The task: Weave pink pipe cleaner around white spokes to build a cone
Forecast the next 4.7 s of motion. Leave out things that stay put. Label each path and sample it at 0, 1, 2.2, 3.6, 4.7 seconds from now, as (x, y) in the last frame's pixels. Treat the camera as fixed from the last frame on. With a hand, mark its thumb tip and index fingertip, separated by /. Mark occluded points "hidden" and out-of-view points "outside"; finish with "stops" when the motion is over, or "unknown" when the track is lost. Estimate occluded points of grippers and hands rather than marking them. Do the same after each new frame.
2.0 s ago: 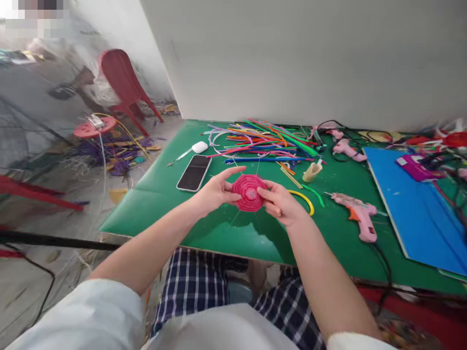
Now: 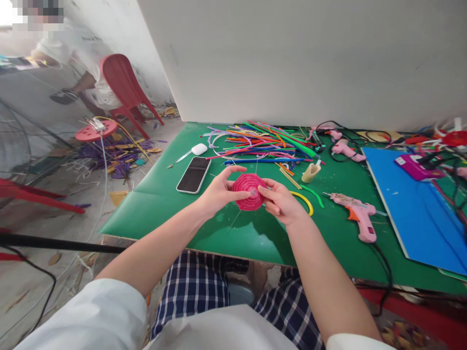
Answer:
left hand: (252, 194)/(247, 171) (251, 193)/(253, 192) (242, 191)/(246, 192) (245, 189)/(245, 146) (241, 193)/(248, 154)

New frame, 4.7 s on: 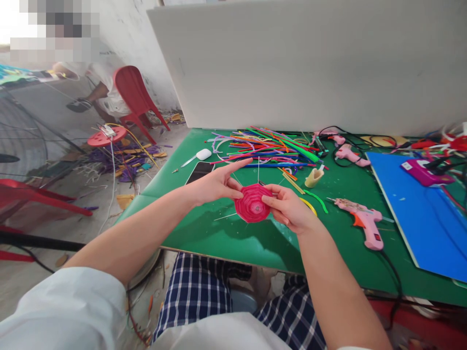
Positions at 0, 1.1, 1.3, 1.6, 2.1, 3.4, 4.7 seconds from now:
pink woven pipe cleaner cone with white spokes: (253, 203) (253, 203) (253, 203) (252, 202) (258, 202) (265, 194) (262, 197)
left hand: (245, 198)/(251, 159) (247, 200)/(256, 168) (249, 199)/(258, 179) (253, 191)/(255, 196) (261, 193)/(262, 198) (253, 190)/(258, 191) (251, 194)/(258, 191)
right hand: (261, 197)/(259, 192) (263, 203)/(260, 193) (263, 202)/(260, 193) (266, 197)/(257, 187) (266, 193)/(261, 194) (280, 187)/(275, 184) (276, 189)/(272, 187)

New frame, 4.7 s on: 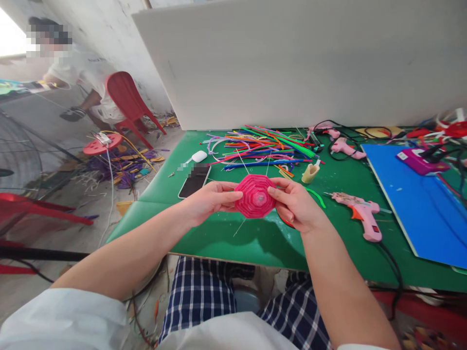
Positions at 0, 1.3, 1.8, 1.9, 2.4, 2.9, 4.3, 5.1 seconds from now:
pink woven pipe cleaner cone with white spokes: (255, 196) (249, 197) (249, 198) (250, 198) (247, 198) (255, 197) (246, 220) (244, 221)
left hand: (243, 194)/(252, 190) (241, 201)/(243, 200) (241, 203)/(242, 201) (242, 204)/(245, 200) (244, 204)/(246, 203) unknown
right hand: (268, 187)/(265, 185) (258, 192)/(258, 188) (257, 193)/(257, 190) (258, 193)/(257, 189) (257, 193)/(255, 190) (267, 188)/(263, 187) (252, 209)/(250, 209) (249, 207)/(252, 217)

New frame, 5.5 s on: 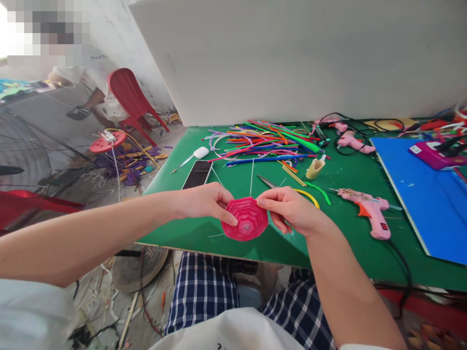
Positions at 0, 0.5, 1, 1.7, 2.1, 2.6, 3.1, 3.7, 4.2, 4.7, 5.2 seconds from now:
pink woven pipe cleaner cone with white spokes: (244, 219) (241, 208) (240, 209) (251, 191) (244, 189) (226, 175) (237, 185) (232, 181) (232, 182) (240, 191) (242, 201)
left hand: (238, 226)/(243, 224) (234, 213)/(238, 211) (233, 212)/(238, 211) (210, 174)/(210, 168) (235, 193)/(227, 167) (216, 183)/(210, 163) (227, 190)/(221, 167) (220, 187)/(216, 166) (219, 188)/(218, 168) (225, 192)/(234, 192) (238, 215)/(245, 188)
right hand: (255, 201)/(256, 213) (259, 201)/(250, 189) (252, 207)/(247, 194) (263, 191)/(260, 174) (262, 186)/(264, 167) (245, 192)/(241, 196) (244, 191)/(240, 193) (252, 186)/(248, 190) (253, 190)/(252, 187) (258, 189)/(255, 185) (256, 185)/(258, 187)

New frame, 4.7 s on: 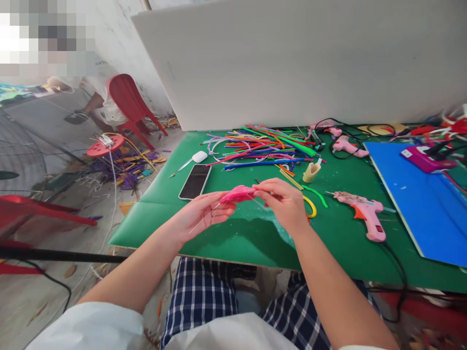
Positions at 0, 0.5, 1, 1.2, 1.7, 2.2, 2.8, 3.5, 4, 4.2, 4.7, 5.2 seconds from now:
pink woven pipe cleaner cone with white spokes: (238, 195) (240, 205) (234, 220) (233, 220) (231, 219) (230, 222) (229, 219) (231, 216) (229, 216) (230, 214) (230, 215) (230, 210)
left hand: (223, 196)/(232, 196) (236, 219)/(243, 192) (238, 216)/(245, 206) (237, 215)/(246, 205) (236, 213)/(243, 208) (233, 223)/(243, 222) (232, 217)/(242, 220) (233, 216)/(242, 220) (233, 215)/(243, 217) (233, 215)/(243, 217) (233, 215)/(242, 218) (231, 211)/(244, 211)
right hand: (256, 193)/(252, 189) (254, 189)/(255, 191) (255, 210)/(252, 206) (253, 211)/(253, 208) (263, 214)/(257, 202) (259, 222)/(254, 221) (249, 219)/(252, 224) (247, 219)/(254, 226) (249, 211)/(250, 216) (249, 209)/(250, 215) (249, 214)/(249, 219) (249, 210)/(251, 213)

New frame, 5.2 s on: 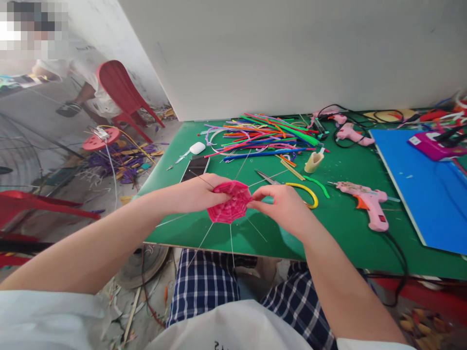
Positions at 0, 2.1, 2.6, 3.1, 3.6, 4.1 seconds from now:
pink woven pipe cleaner cone with white spokes: (228, 202) (250, 182) (253, 186) (253, 188) stops
left hand: (230, 204)/(244, 203) (251, 187)/(252, 168) (255, 187)/(255, 172) (252, 186)/(254, 176) (251, 187)/(255, 179) (250, 186)/(253, 176)

